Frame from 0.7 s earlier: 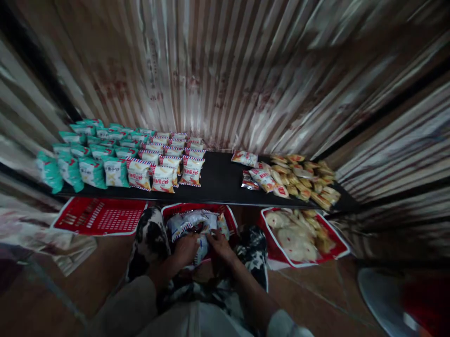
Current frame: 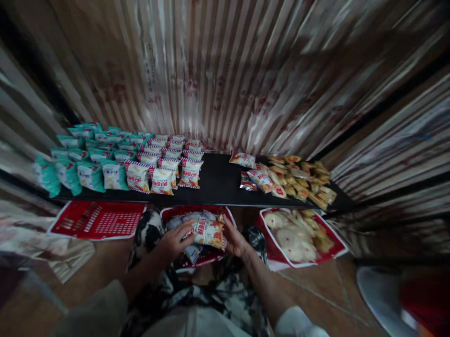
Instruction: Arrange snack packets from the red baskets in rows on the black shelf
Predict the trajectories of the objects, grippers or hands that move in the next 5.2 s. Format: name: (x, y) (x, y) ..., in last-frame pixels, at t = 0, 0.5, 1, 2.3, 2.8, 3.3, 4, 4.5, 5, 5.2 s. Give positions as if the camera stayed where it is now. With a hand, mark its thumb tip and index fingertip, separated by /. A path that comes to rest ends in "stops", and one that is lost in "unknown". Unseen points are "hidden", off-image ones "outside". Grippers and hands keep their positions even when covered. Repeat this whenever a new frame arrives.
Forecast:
white snack packet with striped edges: (207, 232) (203, 228) (197, 187) (192, 179) stops
left hand: (190, 239)/(195, 237) (183, 226)/(194, 219) (189, 210)/(193, 194) (183, 205)/(188, 192) (183, 203)/(188, 189) (184, 201)/(188, 186) stops
right hand: (222, 215)/(211, 224) (209, 231)/(203, 224) (197, 196)/(198, 187) (192, 188)/(201, 177) (191, 181)/(198, 172) (205, 157)/(200, 155) (206, 151)/(196, 153) (205, 152)/(196, 154) unknown

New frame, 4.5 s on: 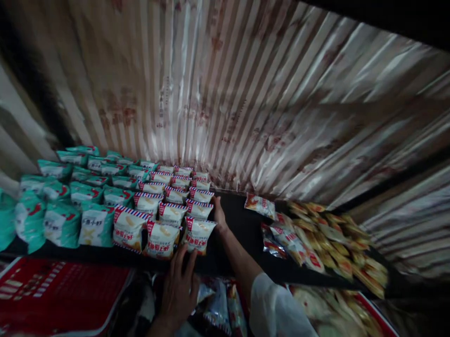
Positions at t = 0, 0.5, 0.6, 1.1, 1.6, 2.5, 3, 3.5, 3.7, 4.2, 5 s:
white snack packet with striped edges: hidden hidden hidden hidden (204, 304) outside (254, 327) (255, 311) (247, 306) (240, 295) (250, 257)
left hand: (189, 273)/(196, 250) (190, 272)/(196, 249) (190, 273)/(195, 250) (195, 304)/(202, 303) (188, 320)/(189, 312) (216, 295)/(209, 304) outside/(228, 317) outside/(233, 287) (247, 327)/(228, 280) (238, 308)/(227, 279) (236, 265)/(230, 252)

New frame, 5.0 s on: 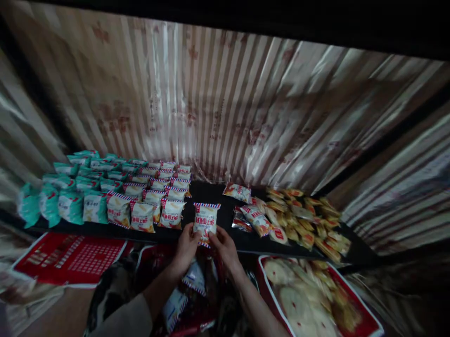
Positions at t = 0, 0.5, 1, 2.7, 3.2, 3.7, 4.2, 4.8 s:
white snack packet with striped edges: (205, 222) (209, 188) (204, 178) (199, 175) stops
white and orange snack packet: (238, 192) (238, 192) (238, 192) (221, 194) (210, 211) (209, 212) (212, 218) (207, 201)
left hand: (199, 231)/(198, 224) (207, 207)/(205, 197) (206, 193)/(204, 188) unknown
right hand: (210, 233)/(210, 226) (212, 196)/(214, 196) (206, 185)/(209, 185) (219, 199)/(215, 193) (216, 225)/(206, 218) (222, 220)/(222, 216) (216, 225)/(217, 220) (209, 205)/(212, 200)

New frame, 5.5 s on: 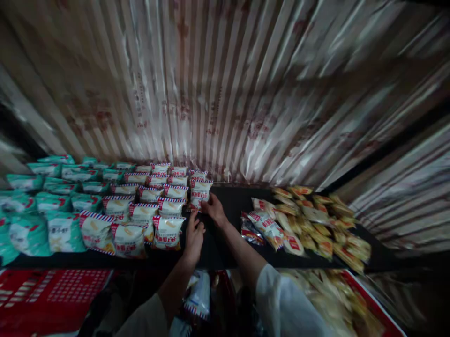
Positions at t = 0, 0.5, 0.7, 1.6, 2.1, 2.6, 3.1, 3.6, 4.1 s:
white snack packet with striped edges: hidden hidden hidden (183, 286) (179, 282) (180, 290) (177, 314) (195, 332) (213, 267)
left hand: (201, 223)/(197, 210) (200, 219)/(196, 207) (199, 219)/(196, 207) (177, 305)/(185, 290) (169, 302)/(171, 277) (164, 298)/(170, 281) (167, 300)/(165, 304) (195, 300)/(189, 303) (208, 288)/(216, 271)
right hand: (202, 201)/(205, 192) (201, 201)/(204, 192) (201, 201)/(205, 193) (200, 288)/(197, 277) (192, 287)/(188, 275) unknown

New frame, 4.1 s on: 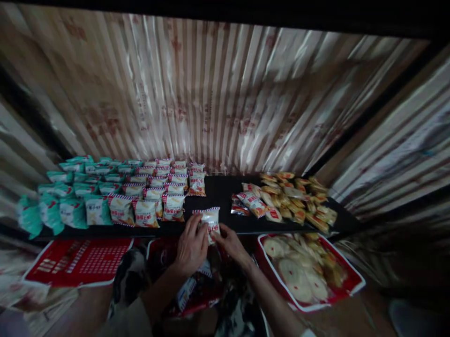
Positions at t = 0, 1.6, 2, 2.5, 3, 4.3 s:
white snack packet with striped edges: (207, 223) (195, 183) (195, 187) stops
white snack packet with striped edges: (186, 291) (186, 291) (186, 291) (178, 284) (187, 274) (210, 251)
left hand: (204, 233)/(209, 224) (196, 215)/(197, 200) (198, 243)/(205, 235) (176, 282)/(182, 273) (175, 269)/(181, 267) (199, 251)/(187, 226)
right hand: (211, 232)/(209, 227) (201, 196)/(206, 193) (206, 226)/(205, 221) unknown

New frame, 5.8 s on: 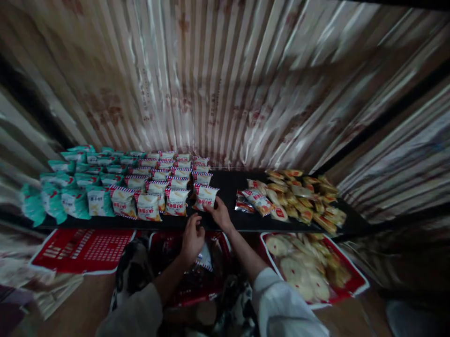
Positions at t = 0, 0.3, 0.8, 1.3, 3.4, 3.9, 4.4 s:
left hand: (201, 229)/(203, 218) (202, 225)/(203, 213) (202, 223)/(202, 208) (198, 240)/(204, 235) (197, 283)/(197, 267) (193, 260)/(185, 251) (199, 263)/(200, 247)
right hand: (205, 204)/(208, 197) (203, 203)/(206, 194) (203, 202)/(209, 193) (214, 225)/(212, 219) (214, 254)/(208, 256) (208, 264)/(203, 263) (217, 258)/(215, 243)

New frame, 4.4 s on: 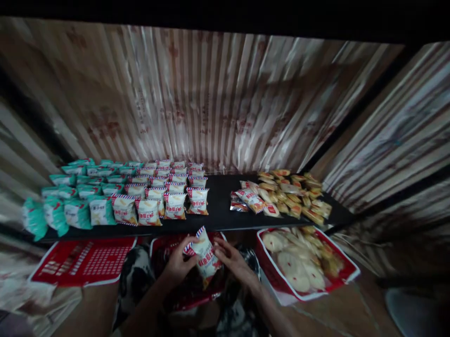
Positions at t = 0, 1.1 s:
white snack packet with striped edges: (203, 256) (203, 209)
left hand: (199, 258)/(199, 244) (192, 236)/(195, 226)
right hand: (215, 252)/(212, 240) (203, 214)/(209, 205)

